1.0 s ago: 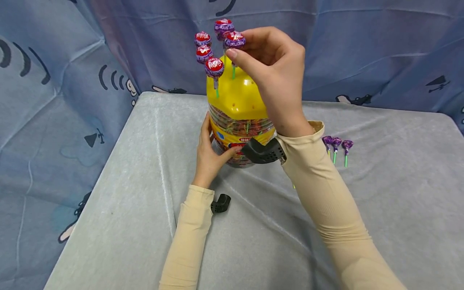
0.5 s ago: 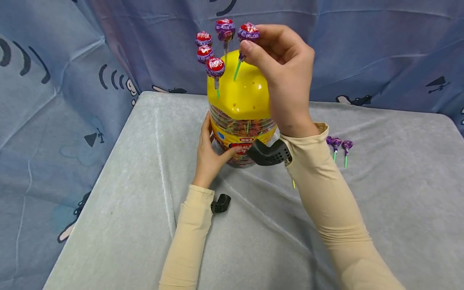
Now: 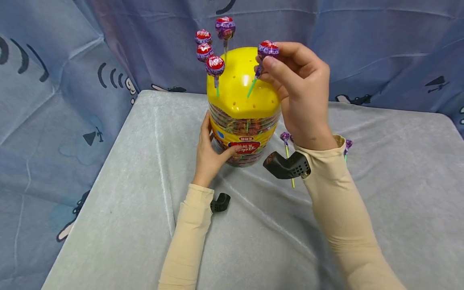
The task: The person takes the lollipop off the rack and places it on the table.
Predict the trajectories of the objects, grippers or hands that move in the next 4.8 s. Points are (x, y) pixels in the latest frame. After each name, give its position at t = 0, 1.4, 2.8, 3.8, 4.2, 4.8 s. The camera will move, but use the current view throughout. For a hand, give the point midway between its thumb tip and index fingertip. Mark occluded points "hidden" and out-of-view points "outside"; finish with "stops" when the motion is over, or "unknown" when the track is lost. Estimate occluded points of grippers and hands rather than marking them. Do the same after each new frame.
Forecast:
purple lollipop with green stick: (261, 64) (312, 141) (303, 164) (301, 166) stops
right hand: (273, 56) (321, 137) (307, 161) (310, 162) (312, 157) (310, 134)

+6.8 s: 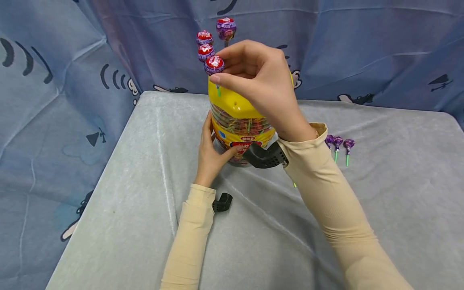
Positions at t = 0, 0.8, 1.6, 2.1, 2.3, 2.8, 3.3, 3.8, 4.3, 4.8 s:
purple lollipop with green stick: (215, 72) (224, 63) (264, 96) (291, 131) (296, 137) (311, 151) (321, 163) (320, 165) (318, 168) (317, 168)
right hand: (223, 69) (234, 54) (277, 83) (303, 119) (310, 125) (324, 141) (333, 154) (331, 158) (327, 159) (324, 160)

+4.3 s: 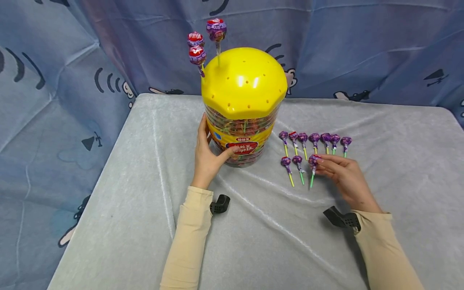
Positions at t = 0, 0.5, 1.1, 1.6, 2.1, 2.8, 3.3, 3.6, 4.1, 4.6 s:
purple lollipop with green stick: (313, 168) (312, 167) (309, 168) (308, 168) (299, 170) stops
right hand: (324, 158) (321, 159) (319, 160) (317, 159) (318, 160) (318, 145) (307, 111) (296, 91) (264, 61) (234, 29)

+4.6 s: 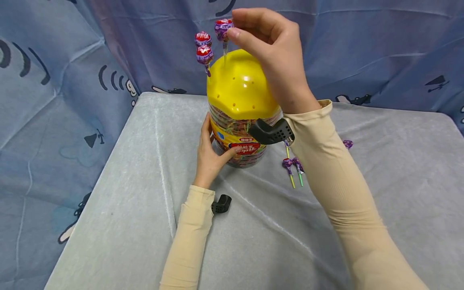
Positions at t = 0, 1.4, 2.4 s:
purple lollipop with yellow stick: (224, 39) (227, 36) (240, 25)
right hand: (242, 30) (237, 26) (255, 11)

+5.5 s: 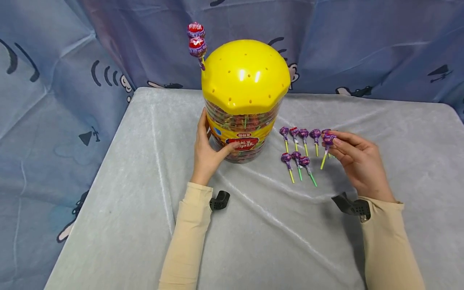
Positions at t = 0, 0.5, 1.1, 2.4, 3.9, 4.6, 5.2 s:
purple lollipop with yellow stick: (327, 148) (319, 160) (317, 162) stops
right hand: (338, 136) (326, 150) (321, 153) (325, 151) (292, 86) (224, 49) (203, 48)

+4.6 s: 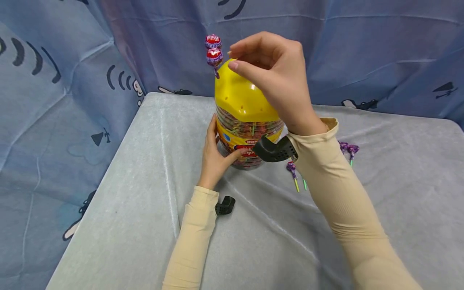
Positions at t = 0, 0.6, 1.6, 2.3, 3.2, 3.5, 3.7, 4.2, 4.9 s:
purple lollipop with yellow stick: (215, 64) (215, 60) (221, 59) (239, 47) (284, 82) (301, 103) (314, 117) (340, 144) (342, 170)
right hand: (240, 59) (219, 58) (227, 50) (254, 32) (299, 63) (316, 87) (329, 102) (355, 130) (355, 158)

